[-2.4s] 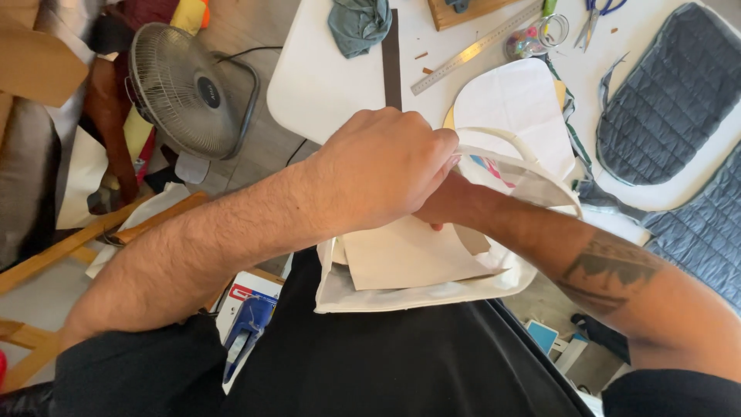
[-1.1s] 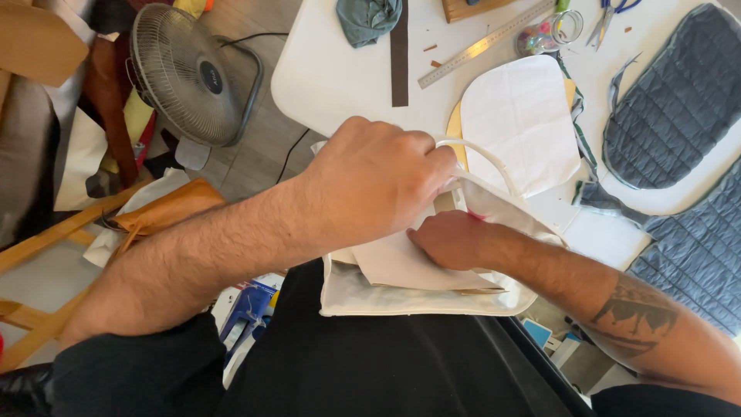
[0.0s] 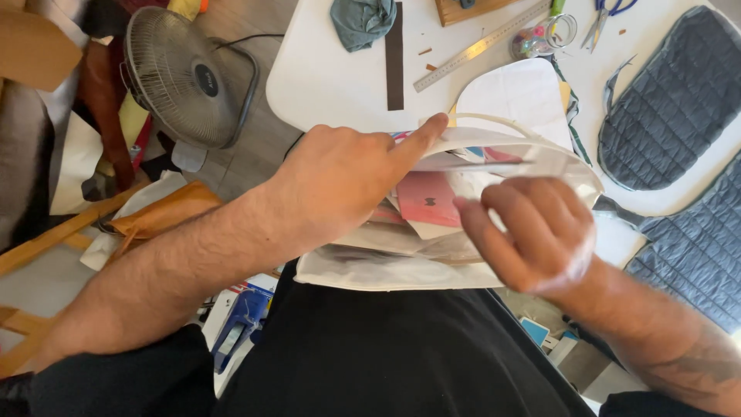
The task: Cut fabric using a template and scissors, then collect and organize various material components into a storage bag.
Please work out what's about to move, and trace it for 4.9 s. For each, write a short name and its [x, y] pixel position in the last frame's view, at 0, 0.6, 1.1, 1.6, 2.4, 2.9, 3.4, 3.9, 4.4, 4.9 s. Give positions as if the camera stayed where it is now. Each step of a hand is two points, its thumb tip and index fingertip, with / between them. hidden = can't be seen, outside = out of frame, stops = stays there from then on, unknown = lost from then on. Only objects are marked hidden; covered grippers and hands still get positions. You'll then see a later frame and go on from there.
white plastic shopping bag of pattern pieces: [446, 211] [460, 219] [463, 191] [448, 179] [430, 186] [405, 176] [413, 194] [406, 187] [429, 141] [446, 176]
left hand: [375, 190]/[439, 120] [368, 167]/[421, 122] [431, 168]/[453, 156] [362, 244]/[383, 220] [357, 250]/[365, 240] [388, 198]/[382, 162] [405, 146]/[400, 143] [428, 285]/[408, 273] [428, 194]/[422, 187] [397, 289]/[385, 286]
right hand: [459, 190]/[472, 202] [428, 272]/[407, 255] [467, 159]/[465, 150] [450, 139]/[466, 139] [433, 212]/[421, 173] [461, 250]/[460, 232] [468, 285]/[480, 284] [461, 264]/[466, 250] [473, 197]/[479, 191] [479, 131]/[497, 142]

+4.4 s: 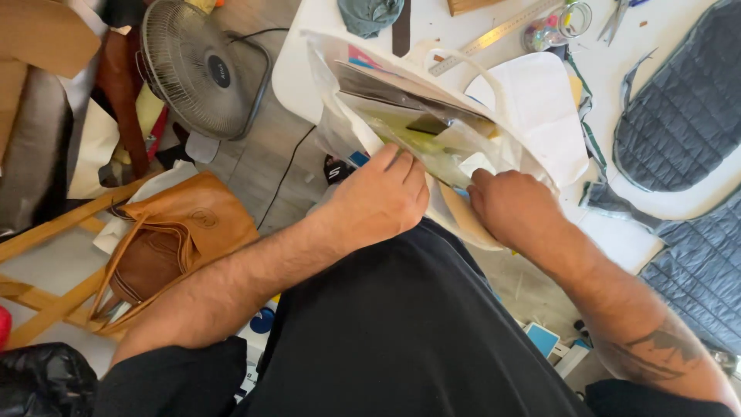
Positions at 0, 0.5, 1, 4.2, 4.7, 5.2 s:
white plastic shopping bag of pattern pieces: [428, 133] [443, 168] [432, 171] [422, 199] [415, 200] [430, 186]
left hand: [423, 186]/[418, 179] [388, 280]/[378, 276] [374, 274]/[365, 280] [376, 264]/[364, 269] [377, 258]/[362, 271] [372, 271]/[363, 277]
right hand: [473, 192]/[481, 187] [479, 124]/[498, 136] [401, 201]/[429, 213] unknown

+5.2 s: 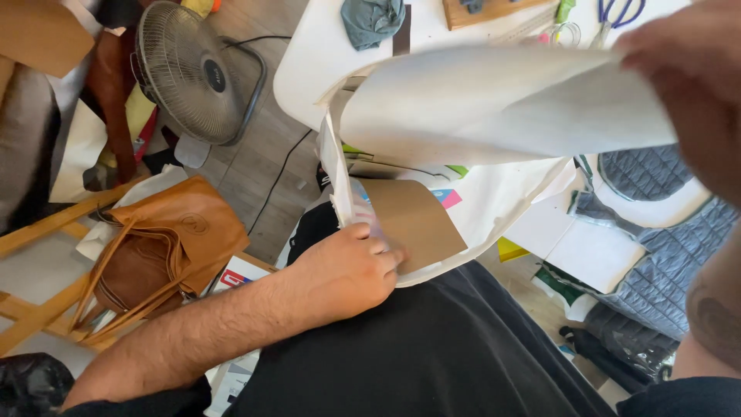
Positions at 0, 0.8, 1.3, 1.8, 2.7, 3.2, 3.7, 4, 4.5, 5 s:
white plastic shopping bag of pattern pieces: [440, 191] [423, 200] [431, 187] [443, 179] [407, 205] [419, 181] [499, 126] [493, 136] [491, 149] [473, 180]
large rounded cream card template: [504, 107] [403, 136] [400, 117] [411, 115] [378, 187] hidden hidden hidden hidden hidden
left hand: [383, 274]/[373, 280] [390, 295]/[375, 304] [386, 288]/[369, 306] [365, 248]/[371, 235] [383, 237]/[406, 220] [400, 237]/[395, 236] [424, 190]/[424, 195] [407, 180]/[411, 180] [410, 201]/[410, 197] [438, 154]/[438, 143]
right hand: [664, 52]/[631, 52] [400, 222]/[408, 210] [426, 176]/[437, 181] [423, 213]/[414, 199] [454, 250]/[445, 244] [439, 149]/[445, 147] [540, 93]/[562, 88] [537, 108]/[537, 119] [462, 160]/[462, 108] [444, 213]/[428, 187]

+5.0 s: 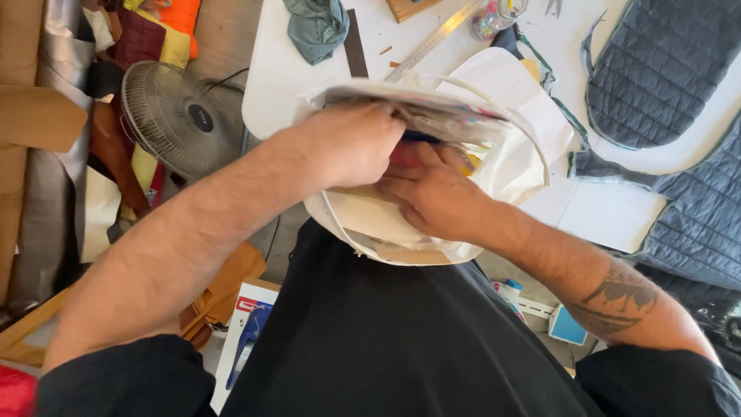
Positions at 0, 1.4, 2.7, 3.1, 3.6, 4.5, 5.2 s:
white plastic shopping bag of pattern pieces: [423, 171] [401, 179] [410, 189] [419, 156] [421, 171] [390, 196] [397, 207]
left hand: [381, 154]/[381, 142] [343, 188]/[335, 196] [359, 234]/[352, 244] [377, 175]/[402, 149] [378, 258]/[377, 259] [352, 216]/[357, 203] [332, 146]/[349, 147]
right hand: [403, 209]/[381, 187] [423, 181]/[429, 185] [440, 135]/[429, 113] [453, 120]/[433, 107] [441, 102]/[433, 92] [402, 189]/[383, 186] [412, 240]/[374, 225]

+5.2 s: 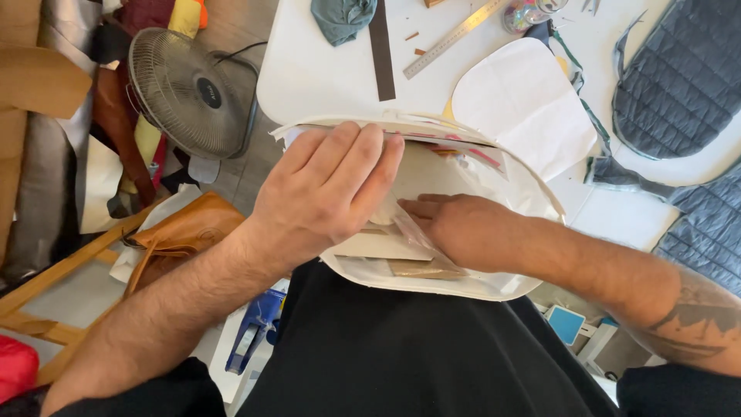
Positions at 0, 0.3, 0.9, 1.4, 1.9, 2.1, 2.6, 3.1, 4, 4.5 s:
white plastic shopping bag of pattern pieces: [428, 206] [426, 203] [437, 200] [428, 204] [426, 210] [423, 209] [422, 201] [434, 199] [435, 148] [437, 164]
left hand: [376, 139]/[394, 141] [394, 182]/[384, 190] [365, 279]/[373, 279] [371, 287]/[378, 288] [376, 290]/[380, 287] [370, 287]/[377, 287] [353, 242]/[375, 222] [385, 110]/[381, 128] [394, 253]/[398, 249] [394, 287]/[385, 293]
right hand: [434, 239]/[394, 220] [457, 262]/[436, 254] [483, 164]/[427, 123] [417, 184]/[403, 183] [434, 211]/[416, 209] [461, 227]/[424, 223] [480, 215]/[465, 201] [475, 261]/[459, 242] [463, 207]/[486, 192] [449, 165]/[429, 142]

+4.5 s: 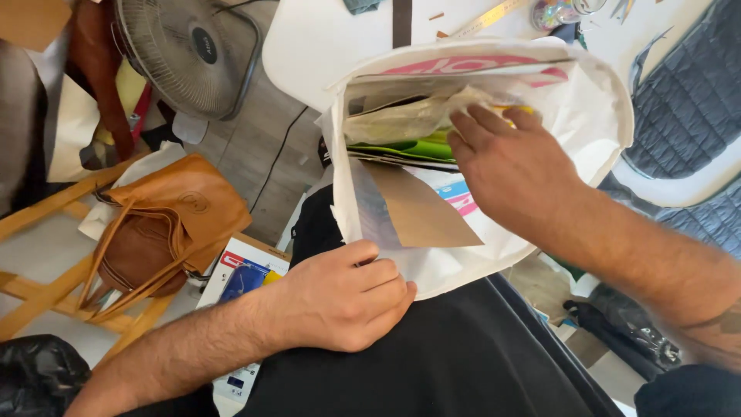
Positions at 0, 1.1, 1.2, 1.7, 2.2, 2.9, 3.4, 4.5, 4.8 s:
white plastic shopping bag of pattern pieces: [469, 160] [449, 174] [452, 172] [454, 176] [427, 182] [455, 164] [461, 162] [432, 183] [436, 186]
left hand: [414, 284]/[403, 289] [384, 234]/[371, 260] [385, 226]/[383, 244] [369, 229]/[389, 216] [359, 236]/[377, 224] [367, 235]/[373, 228] [393, 231]/[405, 217] [352, 242]/[356, 207] [353, 206]/[352, 209]
right hand: [474, 162]/[456, 135] [444, 243]/[426, 241] [442, 243]/[425, 244] [455, 221]/[445, 209] [443, 222]/[424, 211] [432, 192]/[424, 183] [437, 249]/[443, 253] [422, 232]/[397, 208] [423, 255]/[407, 239]

